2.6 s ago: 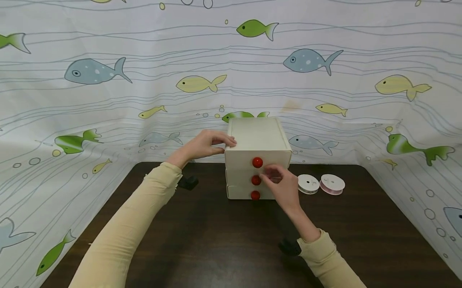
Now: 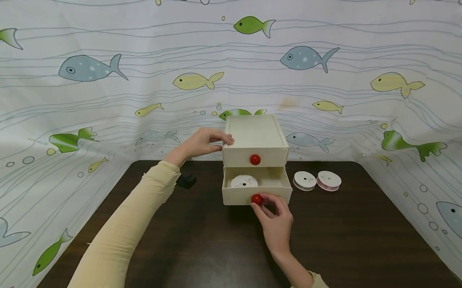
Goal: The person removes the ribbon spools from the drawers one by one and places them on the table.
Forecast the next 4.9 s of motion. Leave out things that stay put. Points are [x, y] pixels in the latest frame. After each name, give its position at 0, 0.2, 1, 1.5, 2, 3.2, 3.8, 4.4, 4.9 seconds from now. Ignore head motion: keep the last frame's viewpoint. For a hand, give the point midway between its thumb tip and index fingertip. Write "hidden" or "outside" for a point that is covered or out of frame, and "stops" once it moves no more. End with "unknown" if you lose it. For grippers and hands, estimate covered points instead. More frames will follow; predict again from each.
cream middle drawer with red knob: [256, 188] [257, 193] [258, 201] stops
white spool of pale yellow ribbon: [244, 183] [244, 183] [244, 183] [244, 183] [244, 183] [247, 200] [246, 199] [248, 194] [257, 185]
right hand: [252, 202] [253, 209] [255, 227] [262, 223] [257, 197] [238, 207] [238, 212] [239, 203] [246, 194]

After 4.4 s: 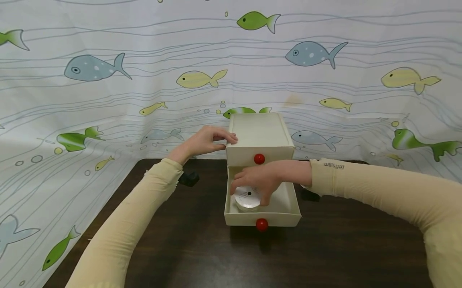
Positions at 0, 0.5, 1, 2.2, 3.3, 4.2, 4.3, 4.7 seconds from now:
white spool of pale yellow ribbon: [249, 196] [257, 187] [272, 171] [321, 155] [318, 192] [316, 199] stops
right hand: [242, 203] [249, 194] [262, 175] [312, 155] [311, 194] [309, 200] stops

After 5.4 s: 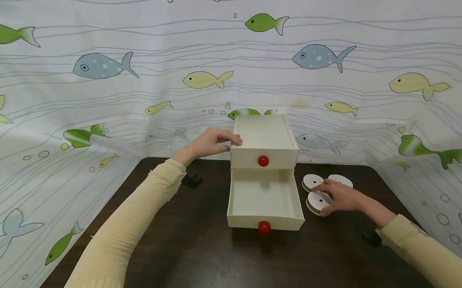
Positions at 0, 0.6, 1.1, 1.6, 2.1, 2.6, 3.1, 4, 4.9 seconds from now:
cream middle drawer with red knob: [265, 205] [265, 205] [265, 205] [265, 205] [265, 205] [265, 205] [265, 205] [265, 205] [265, 193]
right hand: [314, 204] [314, 204] [314, 195] [310, 183] [298, 188] [277, 218] [269, 238] [267, 231] [265, 211]

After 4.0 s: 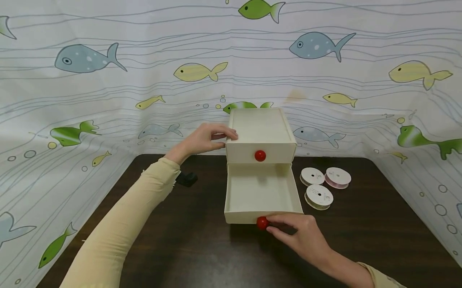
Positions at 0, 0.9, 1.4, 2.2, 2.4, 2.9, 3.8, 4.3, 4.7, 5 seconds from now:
cream middle drawer with red knob: [262, 201] [262, 189] [260, 180] [259, 172] stops
right hand: [264, 228] [262, 208] [260, 192] [258, 178] [257, 175] [257, 174] [257, 172] [257, 187] stops

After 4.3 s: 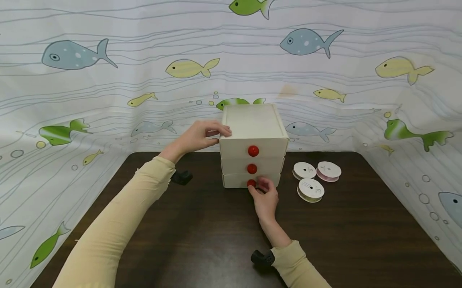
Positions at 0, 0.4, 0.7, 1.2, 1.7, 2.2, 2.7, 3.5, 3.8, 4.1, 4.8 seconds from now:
cream bottom drawer with red knob: [251, 182] [251, 182] [251, 181] [251, 181] [251, 181] [251, 181] [251, 181] [251, 181] [252, 184] [253, 187] [253, 195]
right hand: [251, 182] [247, 182] [247, 183] [247, 183] [248, 184] [245, 185] [246, 184] [245, 183] [245, 188] [246, 195] [247, 207]

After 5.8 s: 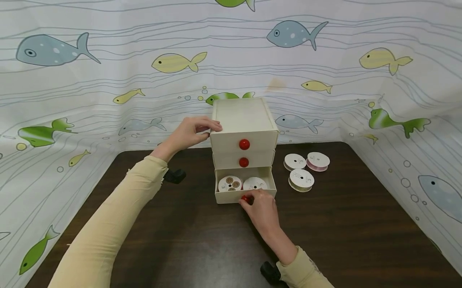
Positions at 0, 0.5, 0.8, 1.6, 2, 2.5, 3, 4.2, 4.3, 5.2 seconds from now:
cream bottom drawer with red knob: [245, 188] [245, 188] [246, 190] [247, 199] stops
red ribbon spool with round holes: [230, 185] [230, 185] [230, 185] [230, 185] [230, 185] [230, 185] [230, 185] [226, 202] [226, 202] [228, 199]
right hand: [238, 201] [238, 202] [240, 206] [242, 223] [243, 224] [244, 201] [232, 189] [222, 203] stops

